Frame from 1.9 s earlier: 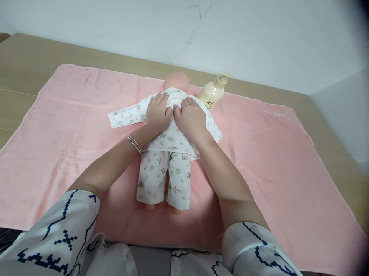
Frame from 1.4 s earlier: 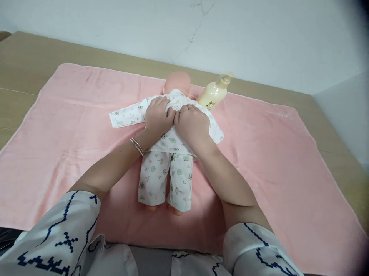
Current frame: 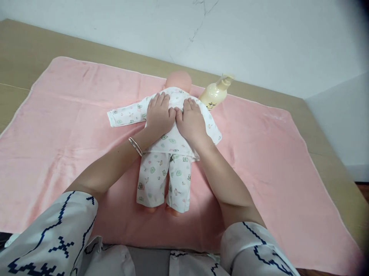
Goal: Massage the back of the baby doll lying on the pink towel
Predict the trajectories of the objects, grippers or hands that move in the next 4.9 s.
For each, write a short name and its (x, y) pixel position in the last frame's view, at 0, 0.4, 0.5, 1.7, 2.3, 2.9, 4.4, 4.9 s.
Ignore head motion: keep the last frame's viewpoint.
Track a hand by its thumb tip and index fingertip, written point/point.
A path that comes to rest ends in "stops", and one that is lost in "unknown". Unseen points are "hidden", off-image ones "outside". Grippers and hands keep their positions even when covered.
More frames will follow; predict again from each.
left hand: (174, 106)/(172, 95) (173, 107)/(176, 101) (173, 107)/(175, 104) (174, 107)/(177, 103) (174, 105)/(172, 96) (174, 105)/(170, 95) (184, 76)/(205, 77) (212, 61)/(217, 63)
right hand: (177, 107)/(183, 99) (177, 107)/(180, 98) (178, 108)/(180, 107) (179, 107)/(179, 101) (177, 106)/(182, 96) (185, 98)/(188, 84) (239, 76)/(251, 46) (217, 79)/(223, 64)

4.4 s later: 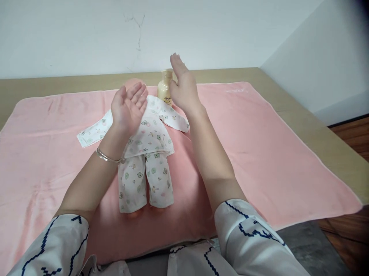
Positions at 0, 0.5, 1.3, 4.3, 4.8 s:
left hand: (123, 89)/(144, 83) (148, 69)/(157, 68) (109, 93)/(120, 85) unknown
right hand: (169, 75)/(167, 50) (153, 82)/(156, 68) (157, 82)/(157, 71) unknown

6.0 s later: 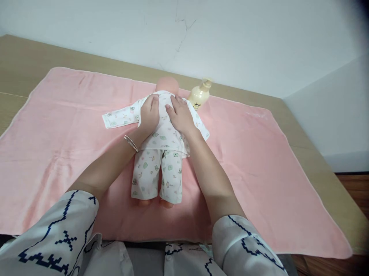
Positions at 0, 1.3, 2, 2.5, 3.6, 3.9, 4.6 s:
left hand: (157, 95)/(161, 99) (164, 106)/(163, 98) stops

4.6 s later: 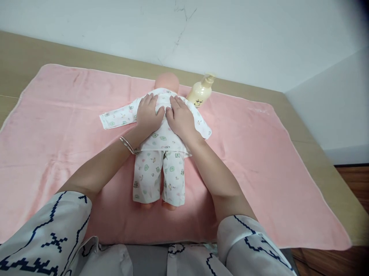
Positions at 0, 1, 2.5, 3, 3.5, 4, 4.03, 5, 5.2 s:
left hand: (163, 106)/(159, 96) (164, 105)/(162, 98) (162, 107)/(165, 103) (161, 105)/(161, 97) (162, 106)/(164, 103) (163, 107)/(164, 104) (163, 107)/(163, 105) (161, 107)/(164, 100) (163, 109)/(164, 107)

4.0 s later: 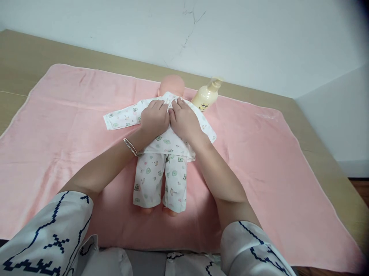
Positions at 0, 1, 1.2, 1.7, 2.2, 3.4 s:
left hand: (167, 110)/(168, 108) (166, 110)/(169, 103) (167, 112)/(169, 110) (162, 111)/(168, 104) (164, 109)/(167, 102) (179, 98)/(183, 92)
right hand: (172, 111)/(171, 102) (169, 110)/(170, 98) (170, 115)/(170, 103) (177, 105)/(173, 96) (172, 110)/(168, 98) (211, 83)/(215, 60)

